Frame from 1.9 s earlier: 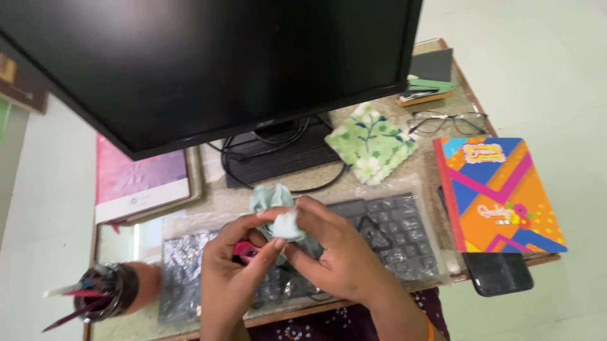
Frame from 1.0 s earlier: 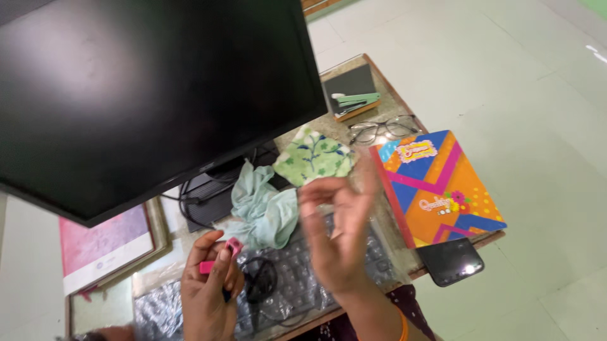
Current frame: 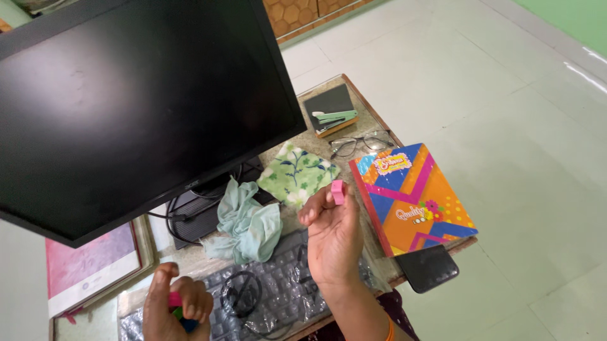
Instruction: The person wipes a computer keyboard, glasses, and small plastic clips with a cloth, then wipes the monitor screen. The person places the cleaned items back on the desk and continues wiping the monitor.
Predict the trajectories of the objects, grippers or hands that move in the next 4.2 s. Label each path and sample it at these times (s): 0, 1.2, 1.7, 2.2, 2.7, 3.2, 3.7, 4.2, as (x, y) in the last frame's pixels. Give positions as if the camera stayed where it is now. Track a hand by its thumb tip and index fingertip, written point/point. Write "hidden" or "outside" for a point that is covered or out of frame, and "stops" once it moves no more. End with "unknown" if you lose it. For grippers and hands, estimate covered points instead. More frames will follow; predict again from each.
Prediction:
light blue cloth: (247, 225) (247, 225) (247, 225) (225, 260) (247, 251) (259, 274) (265, 280) (250, 274)
small pale pink plastic clip: (338, 192) (253, 267) hidden hidden hidden hidden hidden hidden
bright pink plastic clip: (175, 299) (205, 271) (206, 259) (214, 262) (222, 266) (231, 270) (241, 276) hidden
green and blue plastic clips: (184, 319) hidden hidden hidden (195, 297) stops
left hand: (158, 274)/(175, 272) (192, 272)/(195, 266) (199, 266)/(195, 248) (214, 273)/(215, 265) (222, 273)/(220, 267) (227, 272)/(234, 275) (241, 281)/(244, 267) (221, 275)/(208, 263)
right hand: (358, 190)/(331, 204) (223, 271)/(221, 259) (243, 255)/(250, 233) (212, 276)/(206, 261) (236, 256)/(229, 241) (221, 285)/(232, 274) (239, 247)/(240, 254) (226, 267)/(224, 248)

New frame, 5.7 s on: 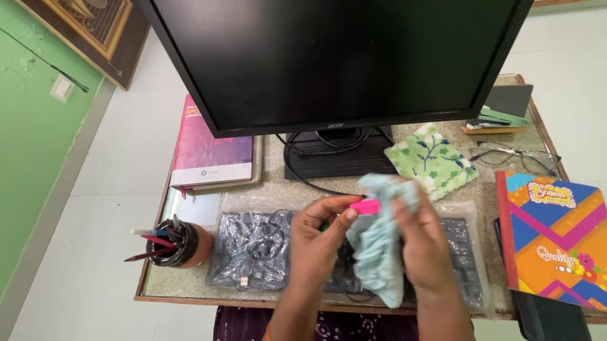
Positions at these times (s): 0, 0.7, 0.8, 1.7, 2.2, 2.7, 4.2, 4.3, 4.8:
light blue cloth: (381, 237) (378, 248) (379, 247) (363, 204) (310, 194) (346, 205) (342, 201) (344, 204) (349, 200)
small pale pink plastic clip: hidden hidden hidden (379, 216) (333, 215) (362, 209) (367, 212) (368, 213) hidden
bright pink plastic clip: (365, 207) (360, 223) (363, 224) hidden hidden hidden (327, 221) (331, 223) (343, 231)
green and blue plastic clips: (325, 226) (317, 229) (317, 230) (343, 244) hidden hidden hidden hidden hidden
left hand: (358, 213)/(358, 202) (352, 222)/(353, 211) (352, 224)/(353, 212) (344, 209)/(354, 196) (313, 196)/(322, 189) (357, 226)/(360, 210) (352, 208)/(350, 200) (353, 209)/(350, 200) (343, 202)/(355, 205)
right hand: (406, 200)/(393, 186) (379, 215)/(370, 212) (390, 207)/(381, 204) (386, 204)/(382, 176) (342, 228)/(330, 195) (359, 224)/(358, 190) (364, 221)/(362, 203) (369, 221)/(365, 205) (391, 209)/(393, 167)

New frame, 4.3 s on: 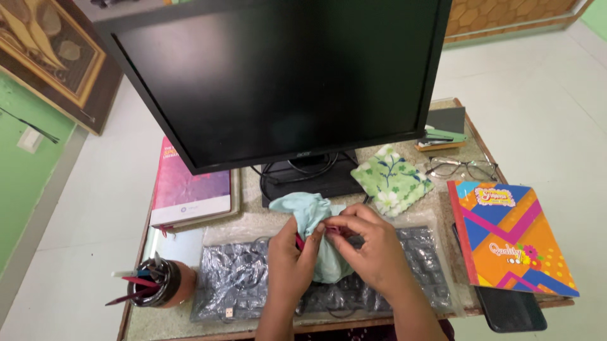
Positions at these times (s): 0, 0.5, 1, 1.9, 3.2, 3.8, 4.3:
light blue cloth: (311, 223) (314, 217) (310, 228) (244, 249) stops
bright pink plastic clip: (300, 242) (312, 249) (263, 223) (294, 222) (233, 230) hidden hidden
green and blue plastic clips: hidden hidden (268, 242) (293, 250) (239, 253) (137, 266) hidden
bunch of pens and pencils: (139, 283) (139, 283) (139, 283) (139, 283) (93, 266) (85, 289) (135, 230)
left hand: (319, 226)/(316, 218) (310, 221)/(321, 223) (236, 213)/(258, 205) (155, 274)/(144, 225) (71, 257)/(98, 253) (35, 302)/(74, 284) (126, 223)/(132, 224)
right hand: (334, 236)/(329, 222) (352, 223)/(349, 184) (351, 221)/(333, 194) (289, 223)/(287, 218) (221, 239)/(224, 240) (154, 269)/(135, 247) (214, 233)/(214, 215)

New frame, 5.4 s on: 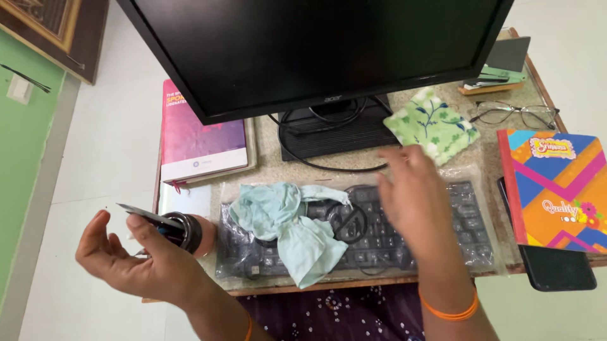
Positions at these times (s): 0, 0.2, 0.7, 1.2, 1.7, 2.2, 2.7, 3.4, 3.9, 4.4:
light blue cloth: (289, 227) (289, 227) (289, 227) (289, 227) (292, 216) (395, 187) (437, 154) stops
small pale pink plastic clip: hidden (397, 166) (315, 185) (156, 225) hidden hidden hidden hidden hidden hidden
orange patterned notebook: hidden hidden hidden hidden (557, 189) (557, 189) (557, 189) (540, 184) (534, 180) (562, 169)
left hand: (135, 220)/(111, 220) (146, 225)/(130, 222) (315, 198)/(315, 176) (161, 225)/(147, 214) (261, 180)/(260, 174) (280, 192)/(264, 189) (288, 191)/(271, 176) (522, 246)/(510, 206) (531, 201)/(509, 187) (547, 216)/(527, 190)
right hand: (375, 181)/(376, 160) (386, 186)/(389, 170) (324, 205)/(323, 188) (314, 205)/(314, 188) (280, 246)/(274, 212) (413, 196)/(416, 174) (520, 210)/(549, 177) (597, 219)/outside outside (526, 241)/(566, 218)

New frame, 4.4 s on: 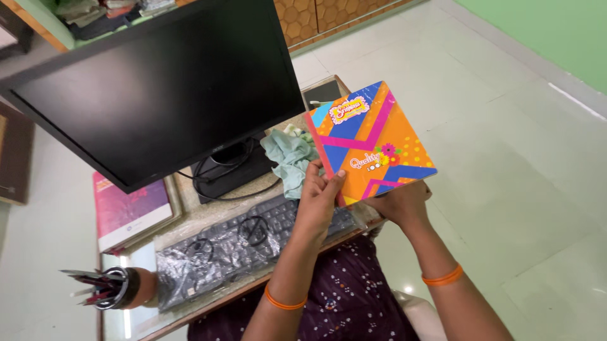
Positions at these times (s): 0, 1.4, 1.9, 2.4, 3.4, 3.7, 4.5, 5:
orange patterned notebook: (370, 144) (357, 146) (367, 155) (367, 155) (360, 147) (354, 141) (359, 146) (367, 153)
right hand: (359, 195)/(374, 172) (391, 200)/(392, 178) (391, 209)/(384, 195) (385, 202)/(378, 190) (402, 198)/(395, 179) (372, 181)/(367, 167) (380, 188)/(373, 179) (398, 200)/(390, 191)

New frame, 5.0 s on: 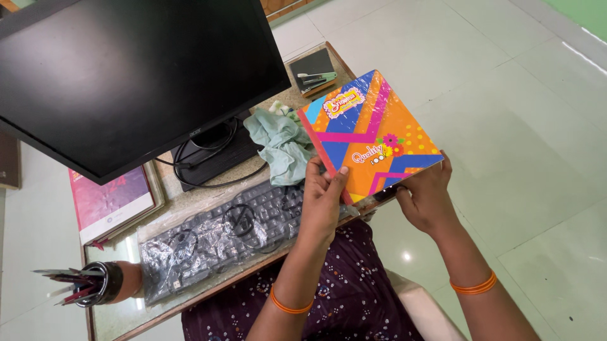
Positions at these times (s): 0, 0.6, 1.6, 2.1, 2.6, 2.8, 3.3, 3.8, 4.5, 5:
orange patterned notebook: (369, 137) (368, 138) (344, 119) (354, 121) (354, 122) (356, 123) (371, 131) (365, 134) (383, 163) (390, 164)
black smartphone: (385, 193) (385, 193) (377, 175) (385, 188) (385, 188) (385, 188) (385, 188) hidden hidden hidden
left hand: (344, 168)/(333, 155) (345, 168)/(335, 156) (323, 154)/(314, 142) (329, 157)/(320, 146) (330, 157)/(321, 145) (333, 158)/(323, 146) (346, 164)/(336, 151) (344, 166)/(333, 154) (373, 182)/(360, 175) (386, 203)/(362, 178)
right hand: (402, 191)/(393, 181) (415, 198)/(400, 182) (363, 191)/(385, 150) (359, 153)/(359, 129) (397, 156)/(397, 152) (396, 161)/(398, 156) (378, 152)/(380, 138) (360, 175)/(373, 156) (436, 149)/(416, 147) (420, 172)/(428, 148)

